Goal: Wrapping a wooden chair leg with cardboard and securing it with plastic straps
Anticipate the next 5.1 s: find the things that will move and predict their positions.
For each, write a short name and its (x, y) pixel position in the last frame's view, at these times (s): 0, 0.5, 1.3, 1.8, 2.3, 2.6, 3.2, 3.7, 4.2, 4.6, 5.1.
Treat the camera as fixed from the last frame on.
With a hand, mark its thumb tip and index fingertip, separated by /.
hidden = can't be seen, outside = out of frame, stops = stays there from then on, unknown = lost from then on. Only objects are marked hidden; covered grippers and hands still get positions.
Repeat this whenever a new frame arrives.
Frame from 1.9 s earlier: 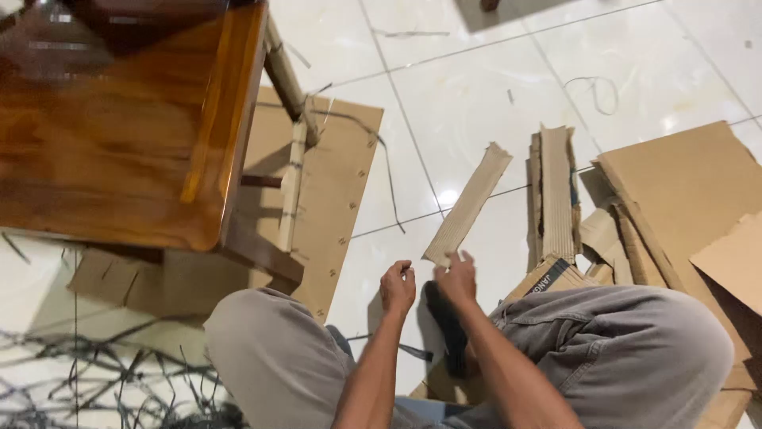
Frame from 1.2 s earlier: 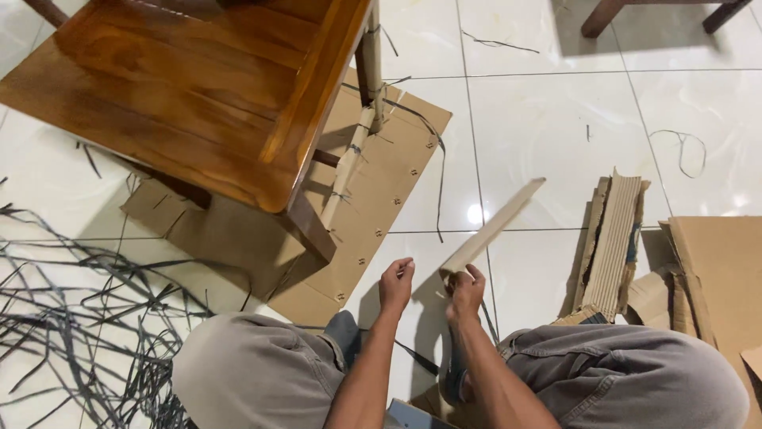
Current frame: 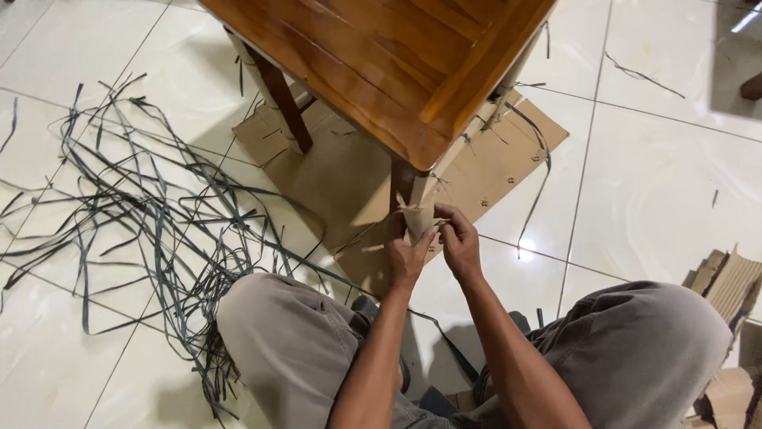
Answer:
narrow cardboard strip: (418, 224) (411, 213) (543, 252) (641, 324) stops
wider curved cardboard strip: (735, 286) (735, 286) (735, 286) (735, 286) (747, 340) (747, 320) (580, 260) (440, 216) (382, 180) (380, 170) (378, 178)
left hand: (440, 223)/(410, 207) (432, 222)/(393, 208) (537, 271)/(526, 251) (567, 363)/(561, 343) (552, 360)/(542, 344) (548, 352)/(542, 340) (535, 281)/(547, 244) (413, 223)/(424, 224) (373, 202)/(373, 194) (387, 205)/(375, 179) (386, 214)/(371, 191)
right hand: (444, 228)/(435, 207) (434, 220)/(426, 213) (525, 288)/(525, 281) (633, 341)/(652, 337) (641, 377)/(640, 370) (647, 362)/(656, 364) (529, 297)/(518, 302) (445, 242)/(449, 221) (394, 210)/(406, 193) (393, 204)/(407, 177) (391, 211)/(402, 185)

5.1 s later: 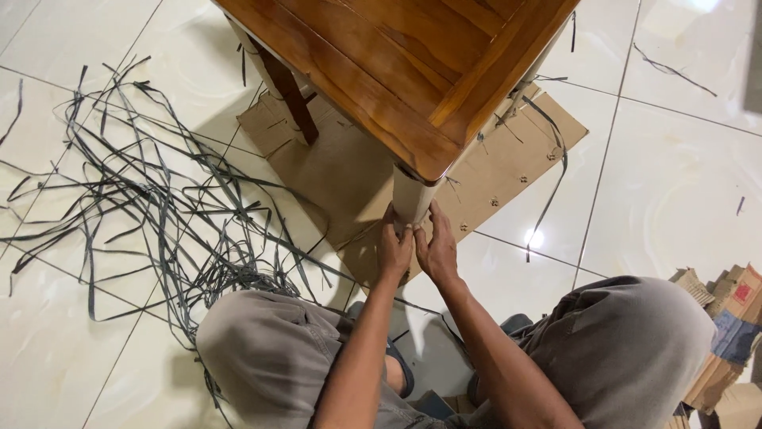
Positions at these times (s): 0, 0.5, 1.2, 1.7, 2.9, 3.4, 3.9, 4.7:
wider curved cardboard strip: (412, 200) (405, 209) (409, 217) (400, 206) stops
left hand: (412, 228)/(397, 202) (408, 235)/(399, 229) (394, 263)/(389, 248) (374, 291)/(373, 282) (272, 309)/(269, 305) (281, 317)/(280, 310) (309, 302)/(306, 304) (293, 321)/(289, 324)
right hand: (418, 227)/(431, 198) (406, 236)/(430, 210) (398, 254)/(431, 233) (394, 284)/(402, 279) unknown

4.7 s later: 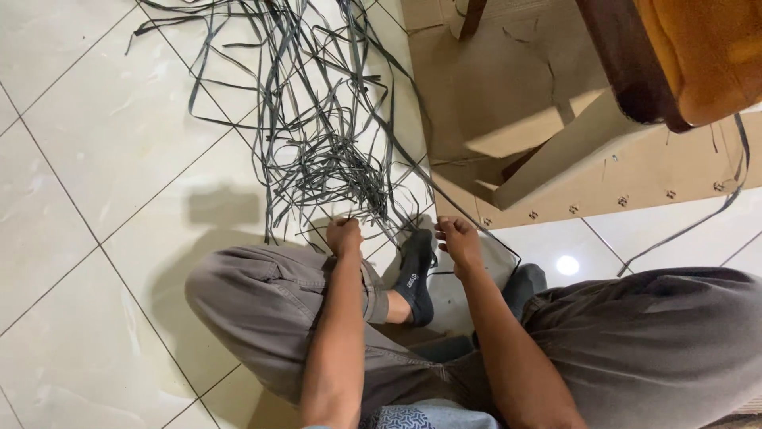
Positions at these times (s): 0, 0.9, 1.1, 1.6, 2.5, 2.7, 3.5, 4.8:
wider curved cardboard strip: (564, 153) (564, 153) (564, 153) (564, 153) (564, 153) (564, 153) (580, 133) (503, 171)
short black plastic strap: hidden (400, 219) (406, 212) (437, 185) (468, 200) (497, 206) (593, 214) (532, 192)
left hand: (354, 218)/(349, 219) (382, 214)/(370, 202) (401, 242)/(400, 221) (367, 226)/(345, 216) (466, 185)/(468, 183) (486, 202)/(496, 179) (548, 168)/(560, 164) (511, 191)/(499, 166)
right hand: (442, 220)/(438, 221) (422, 223)/(420, 215) (411, 226)/(408, 214) (453, 174)/(454, 170) (474, 207)/(475, 200) (501, 208)/(503, 201) (629, 247)/(628, 249) (528, 211)/(542, 188)

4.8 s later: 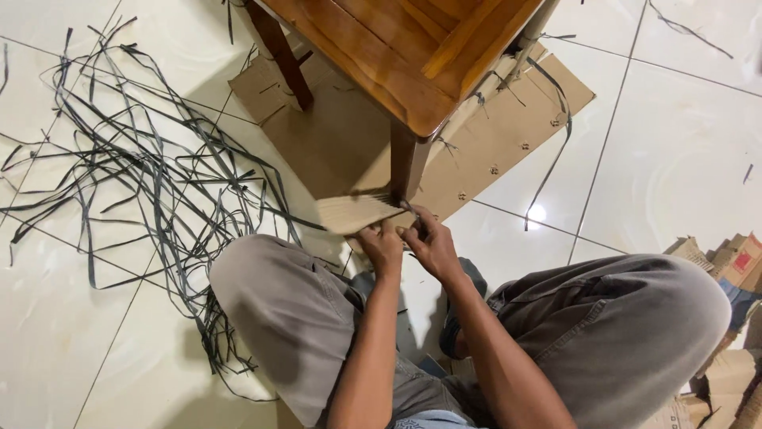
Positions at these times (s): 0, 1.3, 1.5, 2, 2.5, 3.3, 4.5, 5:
wider curved cardboard strip: (357, 214) (412, 158) (410, 161) (410, 155) (407, 173) (410, 158) stops
short black plastic strap: (402, 214) (493, 195) (465, 198) (420, 161) (415, 166) (406, 177) (401, 180) (402, 186)
left hand: (387, 221)/(370, 206) (448, 154)/(398, 134) (447, 157)/(402, 137) (420, 164)/(398, 134) (390, 121)/(401, 132) (399, 172)/(402, 178) (418, 172)/(419, 175) (419, 180)/(417, 179)
right hand: (406, 231)/(406, 208) (544, 147)/(539, 145) (486, 140)/(485, 130) (403, 172)/(414, 141) (406, 169)/(416, 138) (408, 170)/(426, 149) (422, 188)/(415, 181) (418, 206)/(413, 202)

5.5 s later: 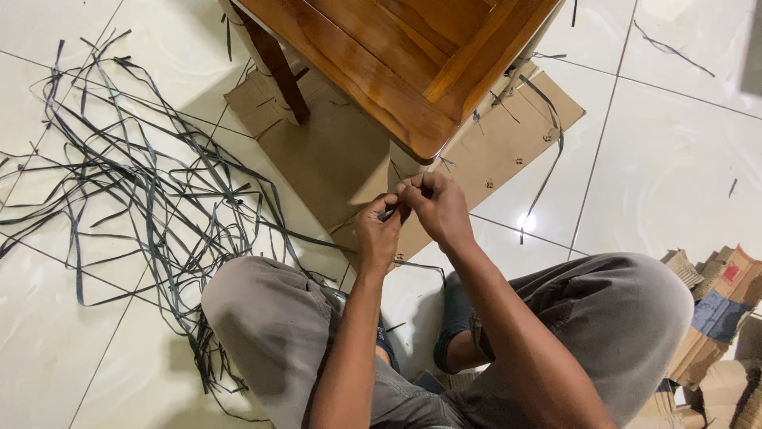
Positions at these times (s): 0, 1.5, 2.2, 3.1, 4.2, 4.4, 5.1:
short black plastic strap: (396, 203) (403, 191) (410, 194) (403, 187) (410, 173) stops
left hand: (407, 206)/(406, 203) (393, 184)/(401, 185) (391, 182)/(405, 191) (400, 198)/(403, 195) (381, 183)/(382, 186) (382, 181)/(384, 187) (384, 183)/(390, 192)
right hand: (402, 190)/(405, 196) (413, 195)/(411, 193) (415, 191)/(418, 190) (415, 193)/(412, 194) (424, 177)/(427, 182) (427, 175)/(429, 177) (434, 176)/(431, 180)

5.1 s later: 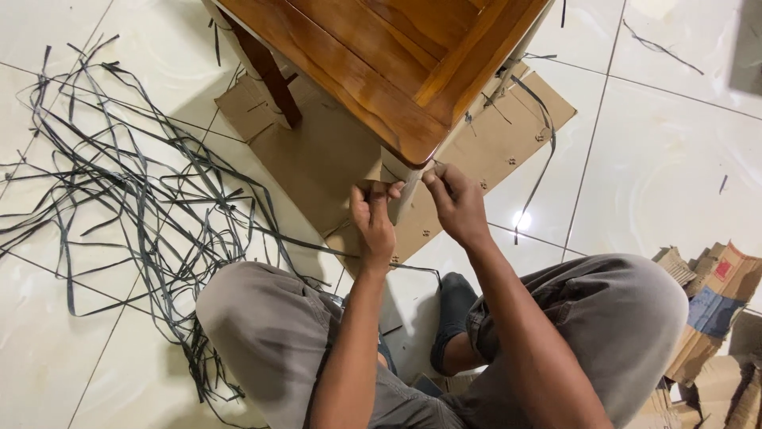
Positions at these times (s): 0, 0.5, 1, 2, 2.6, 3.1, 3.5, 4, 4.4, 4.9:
short black plastic strap: (407, 176) (403, 191) (403, 190) (421, 188) (418, 186) (418, 186) (416, 188) (419, 183) stops
left hand: (379, 185)/(385, 194) (396, 198)/(403, 205) (399, 190)/(403, 193) (409, 189)/(411, 188) (411, 189)/(413, 184) (414, 186)/(416, 180) (413, 191)/(414, 186) (406, 181)/(404, 175) (411, 180)/(407, 177) (403, 177)/(401, 180)
right hand: (429, 178)/(426, 182) (416, 187)/(409, 186) (404, 197)/(404, 190) (425, 191)/(427, 194) (424, 191)/(424, 189) (425, 192)/(419, 189) (421, 195)/(416, 189) (432, 191)/(432, 187) (435, 192)/(437, 194) (436, 199)/(438, 199)

